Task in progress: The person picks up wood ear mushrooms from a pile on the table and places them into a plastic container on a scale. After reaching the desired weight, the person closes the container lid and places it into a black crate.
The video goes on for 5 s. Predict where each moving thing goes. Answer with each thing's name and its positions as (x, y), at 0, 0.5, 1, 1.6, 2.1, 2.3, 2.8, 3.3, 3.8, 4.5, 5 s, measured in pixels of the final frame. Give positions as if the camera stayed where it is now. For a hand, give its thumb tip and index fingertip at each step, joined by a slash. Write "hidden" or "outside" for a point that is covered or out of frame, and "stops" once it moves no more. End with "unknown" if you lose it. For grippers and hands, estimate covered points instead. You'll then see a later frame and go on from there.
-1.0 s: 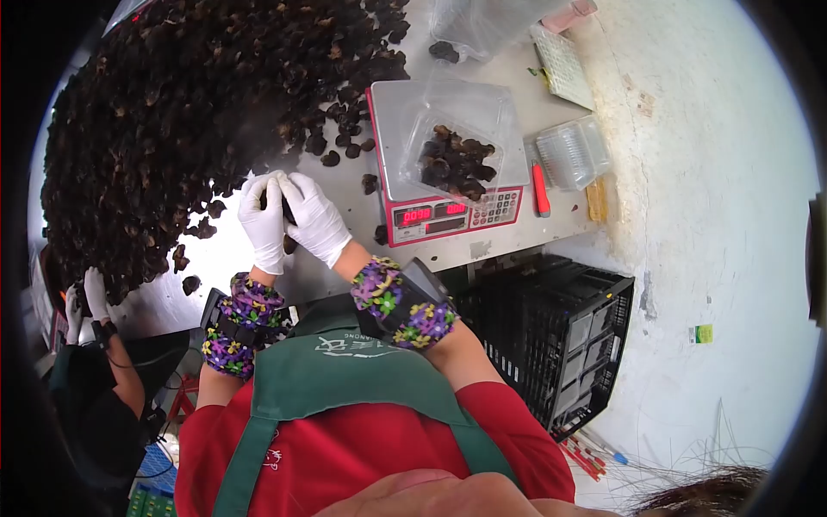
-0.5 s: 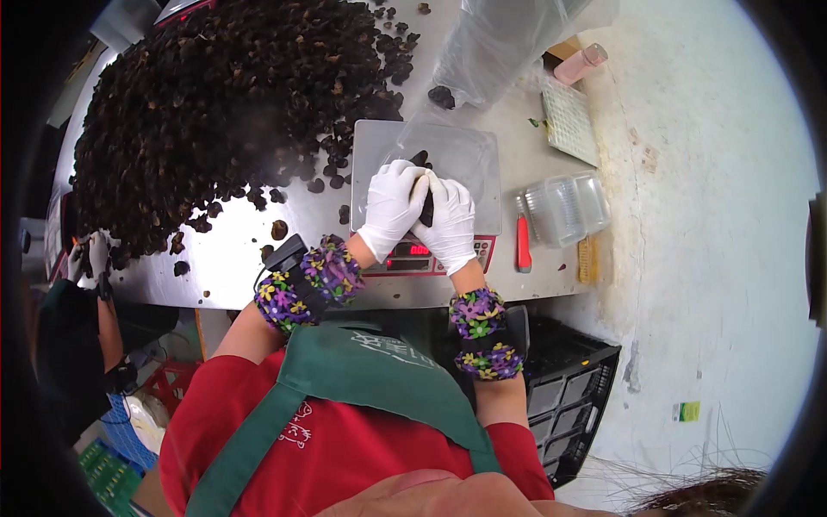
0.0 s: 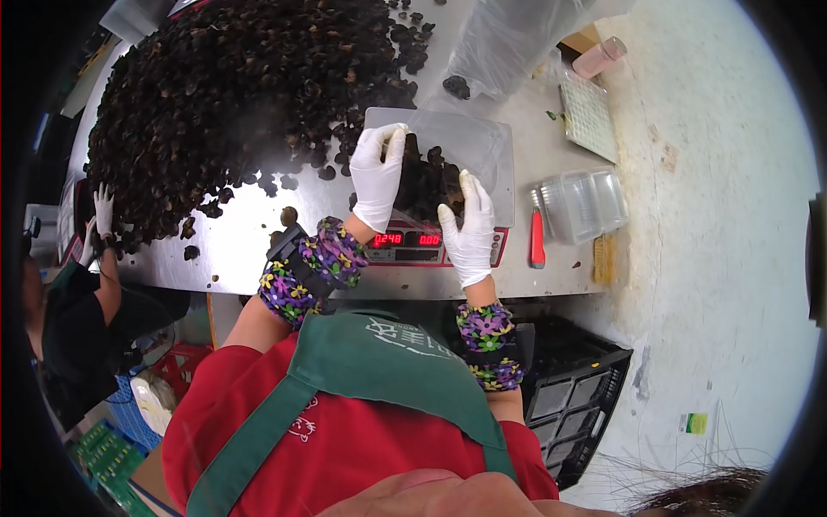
left hand: (401, 134)/(401, 128) (358, 134)/(356, 116) (337, 121)/(342, 111) (341, 191)/(339, 170) (359, 152)/(359, 147) (341, 145)/(339, 134) (403, 154)/(399, 149) (304, 194)/(307, 193) (249, 249)/(245, 238) (404, 156)/(407, 147) (401, 158)/(399, 145)
right hand: (438, 207)/(466, 172) (472, 228)/(483, 208) (476, 223)/(476, 211) (497, 217)/(495, 207) (500, 221)/(498, 212) (504, 227)/(502, 219) (500, 230)/(497, 220) (505, 226)/(501, 216) (493, 196)/(490, 188) (468, 210)/(466, 200) (464, 198)/(462, 188)

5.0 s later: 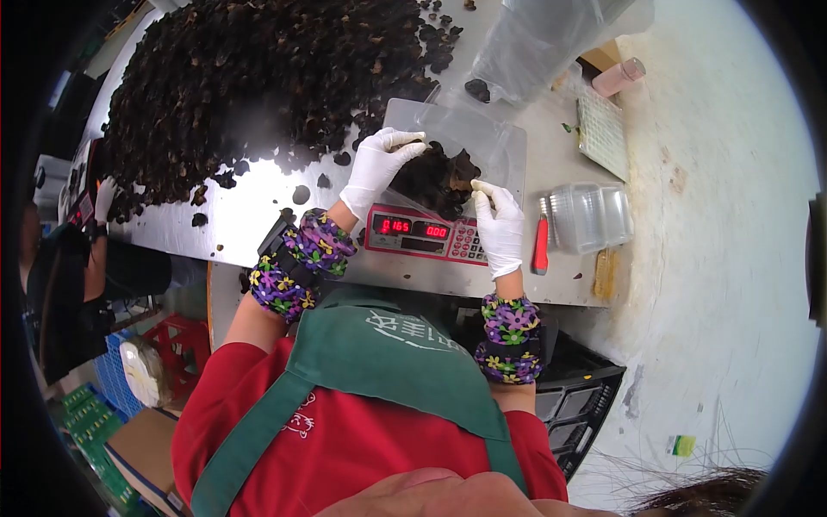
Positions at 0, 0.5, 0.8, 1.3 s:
small dark wood ear mushroom piece: (419, 146) (334, 142) (332, 141) hidden
left hand: (421, 148)/(421, 136) (329, 127)/(335, 129) (321, 145)/(323, 134) (392, 169)/(392, 163)
right hand: (478, 193)/(477, 184) (498, 240)/(496, 231) (507, 212)/(503, 203) (540, 142)/(509, 139)

